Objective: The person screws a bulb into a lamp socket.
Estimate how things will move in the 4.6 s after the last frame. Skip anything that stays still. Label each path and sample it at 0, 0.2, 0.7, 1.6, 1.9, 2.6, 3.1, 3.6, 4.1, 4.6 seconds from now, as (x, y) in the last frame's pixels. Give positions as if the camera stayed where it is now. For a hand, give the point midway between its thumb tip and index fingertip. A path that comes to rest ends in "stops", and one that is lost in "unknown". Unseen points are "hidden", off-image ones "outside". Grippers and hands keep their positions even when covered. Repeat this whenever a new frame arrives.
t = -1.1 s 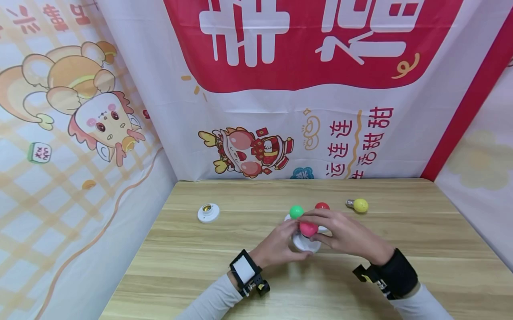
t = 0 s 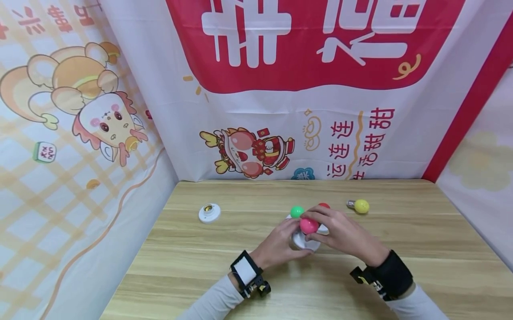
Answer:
pink light bulb: (309, 226) (307, 225) (295, 221) (278, 214) (275, 213) stops
white lamp socket: (305, 241) (304, 240) (292, 235) (277, 227) (275, 224) stops
left hand: (308, 235) (304, 235) (292, 232) (274, 223) (273, 220) (270, 220) (270, 220) (263, 218) (248, 213) (232, 210)
right hand: (299, 228) (298, 227) (289, 222) (273, 215) (272, 212) (269, 213) (269, 214) (277, 212) (308, 203) (340, 197)

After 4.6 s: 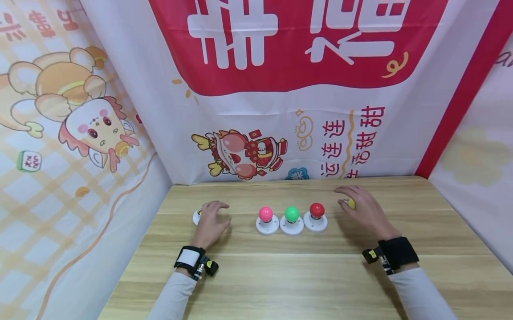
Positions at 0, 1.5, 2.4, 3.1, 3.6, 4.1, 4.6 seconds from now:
yellow light bulb: (351, 204) (353, 204) (353, 203) (353, 201) (351, 199) (349, 196) (346, 194)
white lamp socket: (199, 216) (207, 214) (208, 213) (213, 212) (218, 210) (225, 208) (232, 206)
left hand: (226, 212) (204, 212) (207, 213) (213, 211) (218, 210) (226, 208) (234, 206)
right hand: (333, 196) (349, 202) (348, 202) (350, 199) (347, 197) (344, 194) (339, 192)

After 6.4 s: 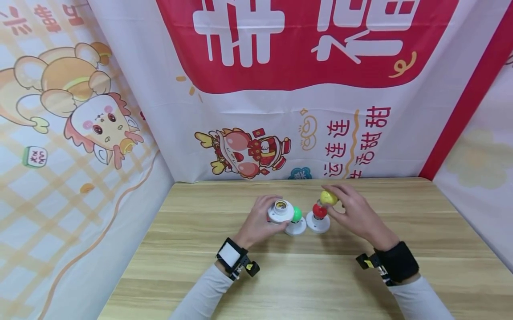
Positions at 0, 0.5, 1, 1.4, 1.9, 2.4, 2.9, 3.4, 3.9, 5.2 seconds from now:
yellow light bulb: (328, 197) (322, 200) (316, 202) (310, 209) (310, 212) (311, 213) stops
white lamp socket: (281, 212) (293, 216) (302, 221) (304, 225) (305, 227) (307, 228) stops
left hand: (281, 210) (295, 216) (304, 220) (306, 222) (308, 222) (309, 225) stops
right hand: (319, 197) (313, 199) (308, 202) (304, 210) (303, 212) (303, 211) (305, 215) stops

